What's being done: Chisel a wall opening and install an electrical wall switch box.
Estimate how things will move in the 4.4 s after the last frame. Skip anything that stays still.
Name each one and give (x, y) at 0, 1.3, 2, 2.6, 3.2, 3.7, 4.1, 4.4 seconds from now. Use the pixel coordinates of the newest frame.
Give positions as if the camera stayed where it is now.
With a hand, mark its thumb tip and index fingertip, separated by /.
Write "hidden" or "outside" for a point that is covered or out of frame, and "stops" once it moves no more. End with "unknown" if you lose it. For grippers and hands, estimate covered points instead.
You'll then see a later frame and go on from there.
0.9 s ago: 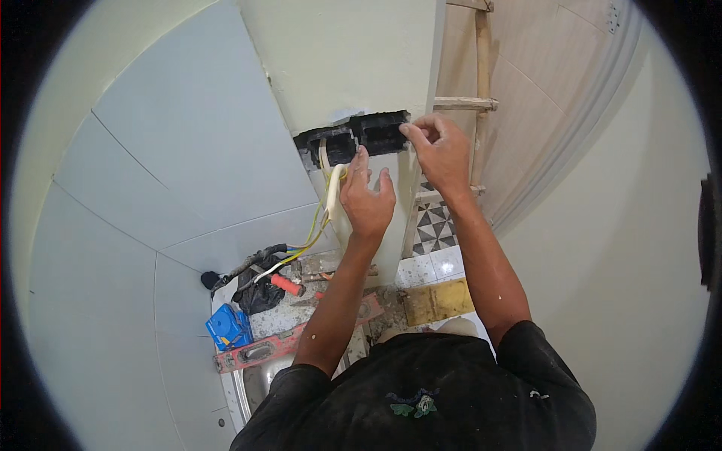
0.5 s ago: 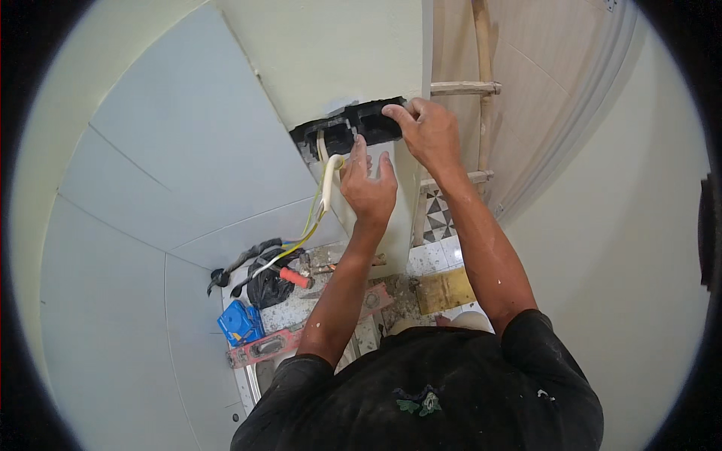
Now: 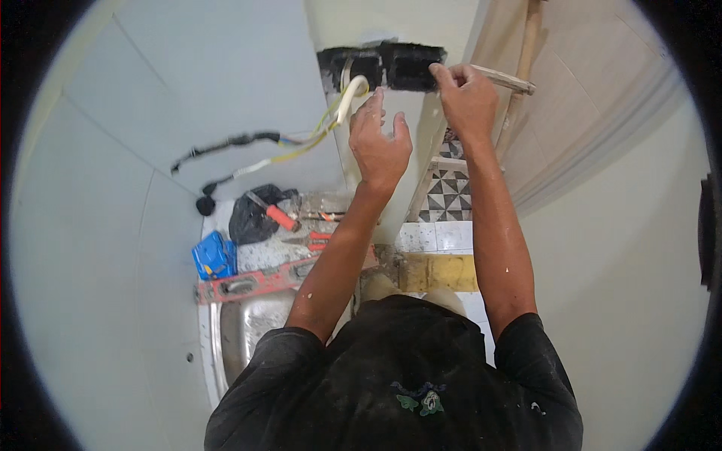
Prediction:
black plastic switch box: (411, 68) (411, 69) (421, 86) (416, 62) (410, 57) (411, 59) (398, 175) (385, 240)
left hand: (396, 118)/(379, 89) (429, 103)/(420, 80) (395, 95)/(403, 72) (431, 100)/(421, 83) (429, 104)/(422, 80) (433, 89)/(422, 82) (416, 199)/(410, 200) (396, 261)/(390, 263)
right hand: (436, 68)/(449, 80) (450, 282)/(452, 278) (461, 308)/(465, 305) (459, 311)/(462, 309) (457, 315)/(460, 311) (450, 310)/(454, 306) (446, 304)/(449, 300) (442, 294)/(445, 289)

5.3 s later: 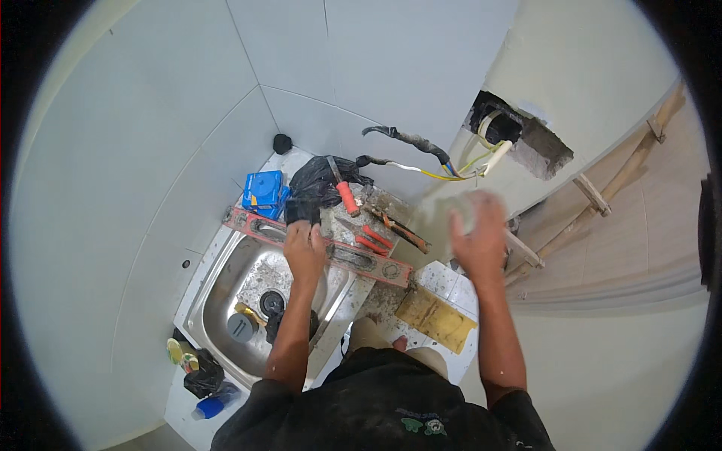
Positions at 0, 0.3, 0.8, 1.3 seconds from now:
black plastic switch box: (302, 212) (308, 194) (309, 201) (309, 201)
hammer with orange and black handle: (396, 228) (396, 228) (391, 217) (413, 242)
left hand: (317, 225)/(313, 224) (312, 212)/(308, 209) (317, 222)/(308, 221) (342, 213)/(329, 202)
right hand: (456, 212)/(469, 196) (396, 238)/(403, 227) (396, 238)/(406, 230) (411, 264)/(421, 256)

